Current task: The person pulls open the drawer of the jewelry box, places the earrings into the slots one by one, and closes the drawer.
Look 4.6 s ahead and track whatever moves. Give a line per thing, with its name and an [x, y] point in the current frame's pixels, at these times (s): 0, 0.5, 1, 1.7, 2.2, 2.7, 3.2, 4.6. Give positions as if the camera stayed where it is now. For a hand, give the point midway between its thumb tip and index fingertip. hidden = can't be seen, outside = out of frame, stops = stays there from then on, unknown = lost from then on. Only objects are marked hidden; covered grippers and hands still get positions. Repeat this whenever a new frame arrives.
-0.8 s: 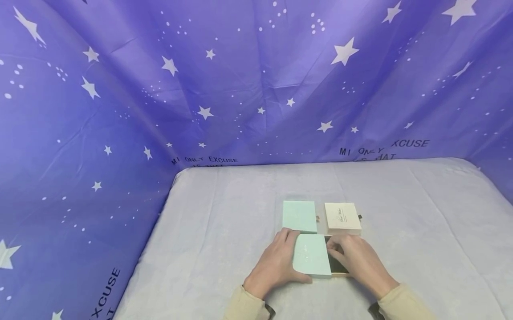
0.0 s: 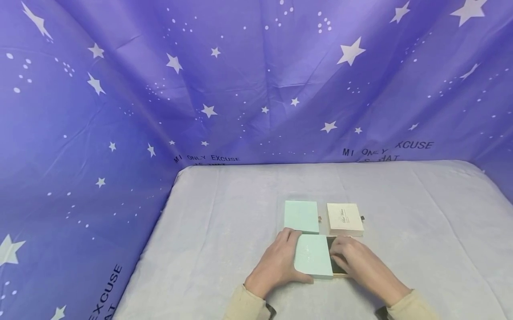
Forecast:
right hand: [337, 261] [351, 244] [365, 252] [364, 261] [361, 259] [348, 261] [336, 260] [328, 257]

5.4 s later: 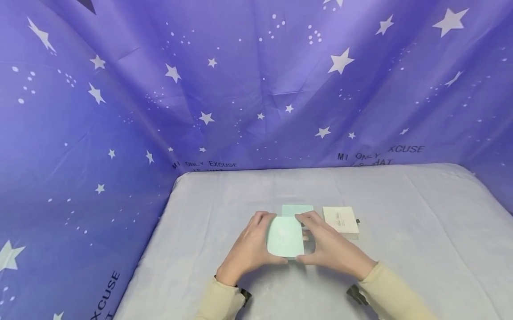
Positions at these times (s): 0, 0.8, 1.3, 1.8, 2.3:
mint green jewelry box with drawer: [285, 237] [257, 220] [252, 221] [251, 221] hidden
left hand: [288, 238] [258, 220] [253, 223] [252, 223] unknown
right hand: [302, 237] [272, 219] [264, 221] [263, 223] unknown

